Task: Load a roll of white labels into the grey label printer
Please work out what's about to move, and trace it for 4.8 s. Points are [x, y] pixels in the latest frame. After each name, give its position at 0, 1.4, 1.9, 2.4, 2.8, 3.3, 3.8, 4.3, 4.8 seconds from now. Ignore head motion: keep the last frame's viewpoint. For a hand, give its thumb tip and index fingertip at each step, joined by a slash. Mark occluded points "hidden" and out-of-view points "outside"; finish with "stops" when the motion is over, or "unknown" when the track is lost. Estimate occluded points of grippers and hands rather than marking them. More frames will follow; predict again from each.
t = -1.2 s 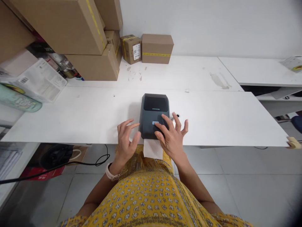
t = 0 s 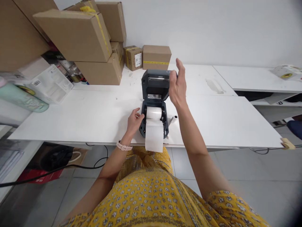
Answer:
large white label roll: [154, 113] [193, 118] [189, 110] stops
small white label roll: [175, 118] [175, 118] [175, 118] [181, 119] [153, 115] [153, 118] stops
left hand: [143, 114]/[140, 108] [143, 116]/[145, 111] [143, 116]/[145, 110] [143, 116]/[145, 111] [144, 116]/[145, 109] [146, 115]/[143, 108] [146, 114]/[143, 109] [147, 117]/[148, 112] [154, 127]/[157, 124]
right hand: [174, 71]/[176, 57] [192, 124]/[191, 112] [193, 119]/[194, 109] [187, 115]/[182, 109] [153, 117]/[148, 111] [154, 119]/[149, 116] [150, 122]/[150, 121] [149, 124]/[151, 121] [151, 128]/[148, 113]

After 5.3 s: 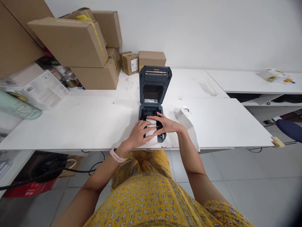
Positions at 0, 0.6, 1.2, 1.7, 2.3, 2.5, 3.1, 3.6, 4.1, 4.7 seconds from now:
grey label printer: [152, 106] [152, 106] [152, 121] [152, 120] [152, 120] [152, 120] [151, 120] [151, 113] [151, 106] [151, 107]
small white label roll: [151, 122] [151, 123] [151, 123] [151, 123] [151, 123] [151, 123] [151, 123] [151, 123] [151, 121] [163, 118]
left hand: [153, 135]/[155, 129] [158, 151]/[161, 145] [142, 126]/[134, 117] [147, 129]/[141, 120] [156, 142]/[157, 151] [156, 143]/[156, 153] [132, 132]/[135, 126] [136, 109]/[136, 104] [145, 119]/[142, 109] [141, 120]/[141, 108]
right hand: [153, 136]/[145, 118] [188, 66]/[175, 62] [162, 128]/[164, 120] [160, 129]/[167, 118] [160, 129]/[165, 118] [160, 129]/[166, 118] [154, 133]/[152, 128] [170, 96]/[176, 78] [149, 114]/[148, 119] [166, 121]/[156, 115]

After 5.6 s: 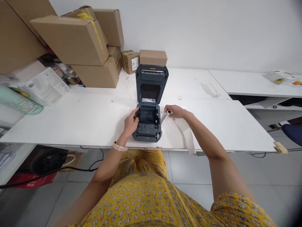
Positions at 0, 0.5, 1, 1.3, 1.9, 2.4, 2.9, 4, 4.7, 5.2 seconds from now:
grey label printer: [149, 106] [149, 106] [149, 107] [147, 103] [147, 106] [148, 106] [148, 106] [148, 119] stops
large white label roll: hidden [184, 115] [167, 111] [147, 114] [148, 116] stops
left hand: [137, 119]/[138, 108] [137, 119]/[136, 107] [137, 119]/[138, 108] [136, 119]/[135, 107] [137, 118]/[137, 108] [142, 122]/[138, 112] [147, 134]/[151, 128] [135, 137]/[130, 127] [138, 129]/[137, 122] [142, 149]/[141, 153]
right hand: [170, 116]/[165, 113] [188, 122]/[182, 112] [166, 120]/[161, 108] [146, 122]/[143, 111] [143, 129]/[140, 120] [139, 148]/[136, 132] [150, 142]/[146, 138] [156, 134]/[153, 130] [155, 133]/[164, 124] [154, 133]/[167, 122]

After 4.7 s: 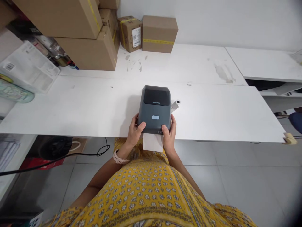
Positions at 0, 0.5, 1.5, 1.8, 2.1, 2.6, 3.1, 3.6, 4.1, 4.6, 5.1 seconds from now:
grey label printer: [155, 110] [155, 110] [155, 110] [155, 110] [155, 111] [156, 96] [156, 91] [155, 92] [155, 94] stops
large white label roll: [154, 106] [154, 106] [154, 106] [154, 106] [154, 106] [154, 106] [154, 107] [152, 105] [203, 110] [200, 111] [200, 111]
left hand: [145, 121]/[142, 113] [149, 142]/[147, 145] [134, 131]/[136, 132] [139, 127]/[137, 115] [134, 126]/[137, 114] [141, 103]/[139, 97] [143, 110]/[142, 105] [142, 110]/[143, 106] [141, 110]/[143, 106] [140, 110]/[141, 103] [138, 109]/[140, 105]
right hand: [163, 125]/[172, 114] [163, 125]/[178, 113] [150, 127]/[152, 120] [157, 129]/[159, 118] [164, 132]/[170, 115] [185, 48]/[186, 27] [152, 103]/[151, 94] [151, 113]/[145, 95] [196, 115]/[205, 98] [206, 110]/[218, 94] [173, 103]/[176, 97]

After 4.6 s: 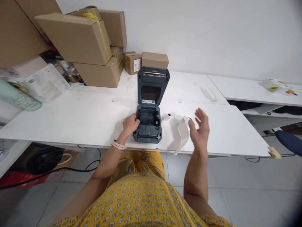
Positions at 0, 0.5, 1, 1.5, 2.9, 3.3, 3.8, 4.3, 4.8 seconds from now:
small white label roll: [168, 116] [168, 116] [148, 122] stops
left hand: [136, 121]/[138, 115] [134, 120]/[137, 117] [135, 121]/[137, 114] [138, 119]/[141, 111] [148, 126]/[151, 122] [147, 156]/[153, 130] [139, 141]/[152, 130] [140, 140]/[152, 130] [142, 142]/[153, 131]
right hand: [191, 122]/[198, 109] [166, 116]/[169, 111] [147, 125]/[143, 119] [145, 125]/[141, 120] [162, 111]/[161, 105] [164, 90]/[164, 78] [152, 116]/[155, 109] stops

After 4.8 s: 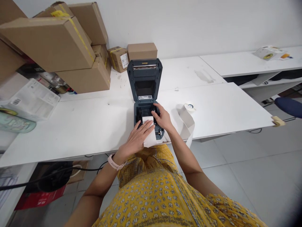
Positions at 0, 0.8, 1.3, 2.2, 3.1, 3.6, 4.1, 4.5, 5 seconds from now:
grey label printer: [147, 103] [147, 104] [147, 118] [148, 118] [147, 118] [148, 118] [147, 107] [146, 104] [146, 104]
small white label roll: [148, 119] [148, 120] [148, 120] [148, 120] [148, 120] [148, 120] [148, 120] [147, 119] [165, 113]
left hand: [147, 139]/[156, 126] [149, 145]/[157, 140] [150, 150]/[155, 147] [146, 155]/[143, 149] [139, 139]/[142, 153] [131, 131]/[133, 121] [138, 115]/[136, 108] [140, 118]/[137, 109] [136, 119]/[135, 106]
right hand: [153, 112]/[153, 104] [168, 66]/[170, 49] [160, 122]/[155, 120] [157, 127]/[163, 115] [149, 132]/[147, 127] [166, 127]/[162, 115] [162, 82]/[167, 65] [145, 117]/[142, 118] [171, 115]/[162, 104]

